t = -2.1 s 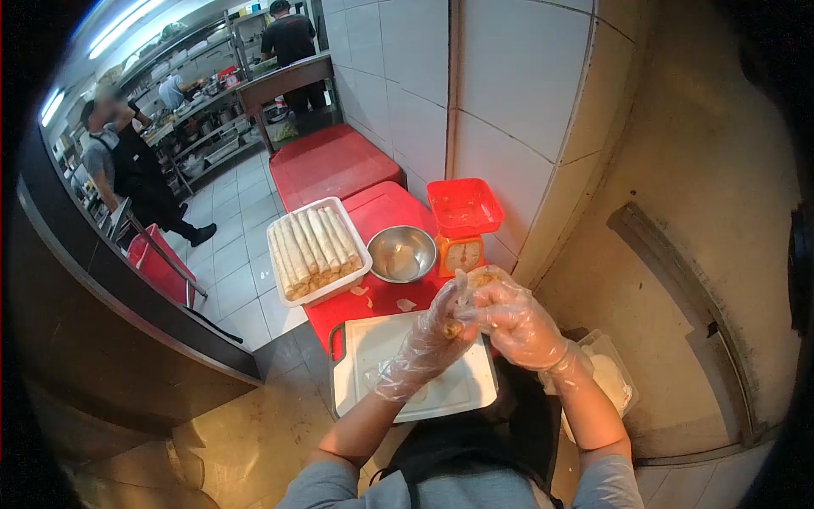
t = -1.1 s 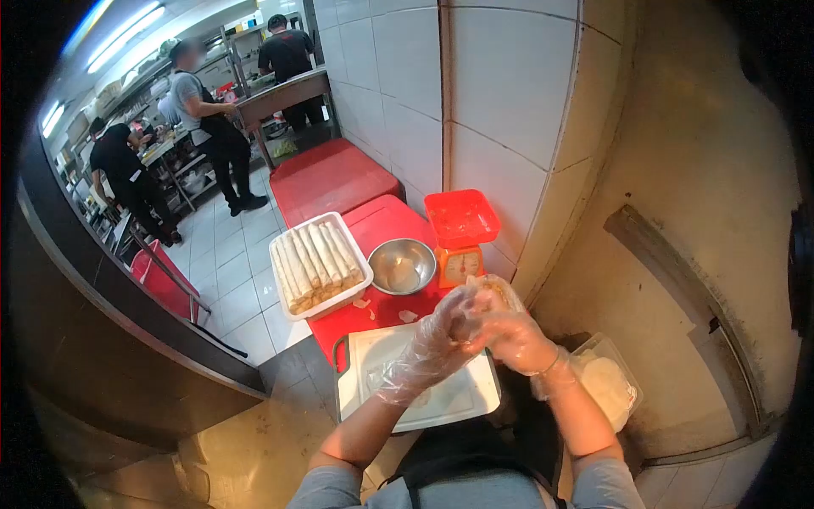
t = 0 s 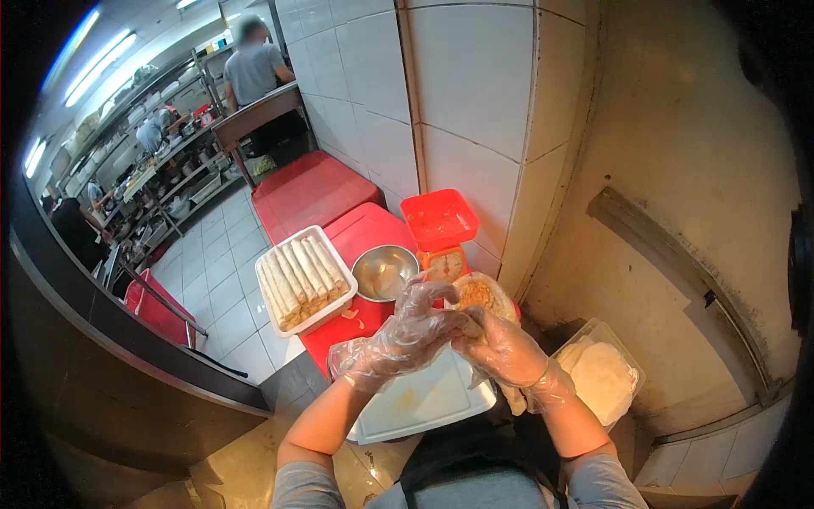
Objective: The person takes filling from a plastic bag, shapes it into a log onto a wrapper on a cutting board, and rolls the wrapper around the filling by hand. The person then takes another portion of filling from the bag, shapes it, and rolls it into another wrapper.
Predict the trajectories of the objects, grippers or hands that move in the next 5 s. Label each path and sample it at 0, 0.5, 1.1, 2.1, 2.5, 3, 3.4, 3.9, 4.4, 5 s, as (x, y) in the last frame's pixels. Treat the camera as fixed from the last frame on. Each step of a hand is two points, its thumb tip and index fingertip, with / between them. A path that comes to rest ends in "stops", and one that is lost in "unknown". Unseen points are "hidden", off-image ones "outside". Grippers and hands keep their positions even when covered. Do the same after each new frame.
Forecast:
filled spring roll wrapper: (483, 346) (483, 340) (477, 339) (446, 329) (447, 338) stops
left hand: (453, 334)/(465, 318) (457, 333)/(459, 320) (456, 346)/(464, 330) (460, 339)/(457, 332) (466, 345)/(451, 305) (460, 340)/(455, 305) (464, 345)/(448, 302) (470, 344)/(456, 305) (472, 344)/(458, 305) (477, 351)/(471, 318)
right hand: (454, 345)/(456, 321) (457, 339)/(464, 310) (451, 353)/(447, 330) (458, 348)/(460, 313) (445, 352)/(441, 325) (438, 355)/(441, 347) (444, 356)/(439, 342) (444, 352)/(443, 344) (445, 351)/(446, 339) (463, 354)/(443, 349)

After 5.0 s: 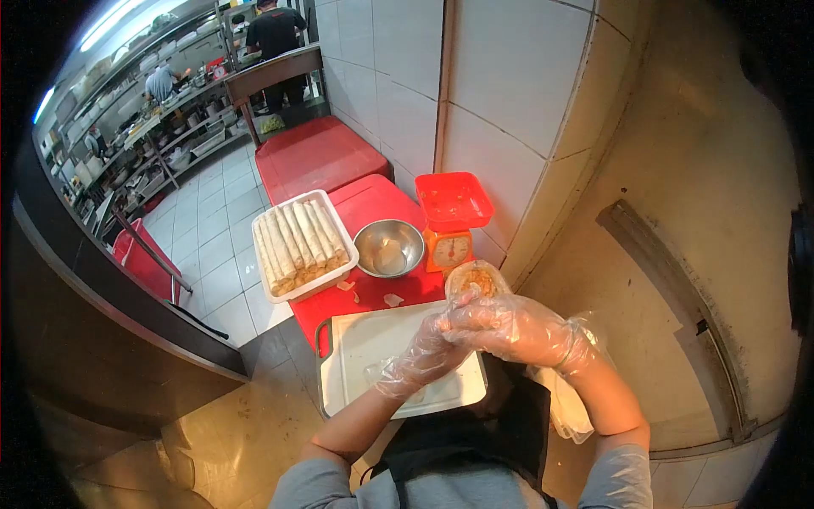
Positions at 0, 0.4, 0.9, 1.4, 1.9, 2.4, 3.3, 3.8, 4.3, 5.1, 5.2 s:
filled spring roll wrapper: (453, 327) (460, 329) (459, 329) (455, 332) (460, 331) (462, 326) (492, 343) (505, 356) (501, 360) (420, 359) (425, 356)
left hand: (482, 342)/(482, 308) (486, 341)/(492, 314) (480, 330)/(479, 285) (483, 336)/(479, 284) (486, 340)/(481, 292) (491, 339)/(482, 289) (468, 311)/(472, 297) (477, 328)/(491, 315) (480, 335)/(477, 335) (389, 366)/(380, 327) (406, 374)/(396, 341)
right hand: (475, 345)/(456, 337) (471, 343)/(463, 336) (469, 333)/(474, 325) (471, 347)/(466, 340) (474, 348)/(462, 337) (470, 343)/(469, 337) (467, 327)/(464, 327) (485, 352)/(483, 354) (482, 363)/(475, 362) (493, 324)/(500, 319) (462, 347)/(465, 338)

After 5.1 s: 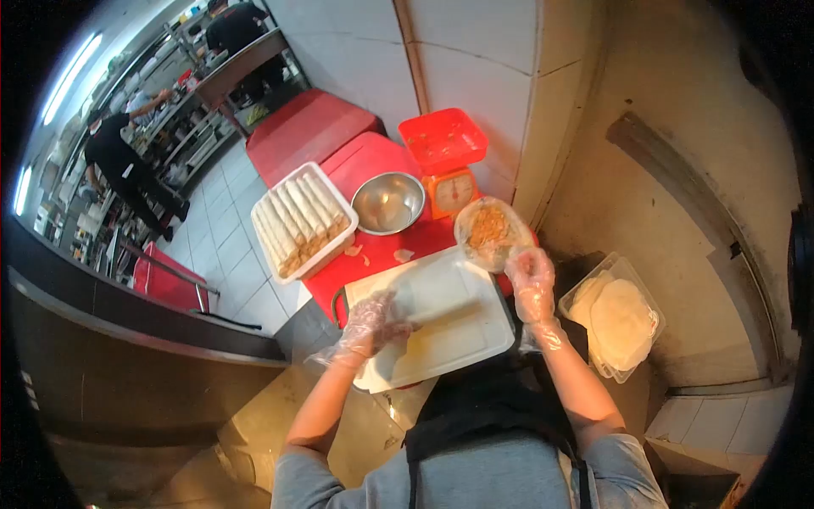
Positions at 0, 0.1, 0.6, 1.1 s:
filled spring roll wrapper: (439, 313) (441, 309) (425, 295) (420, 299)
left hand: (407, 326)/(391, 287) (427, 331)/(410, 298) (408, 314)/(404, 298) (409, 318)/(409, 303)
right hand: (508, 264)/(514, 258) (479, 294)/(479, 284) (458, 296)/(448, 283) (439, 305)/(433, 294)

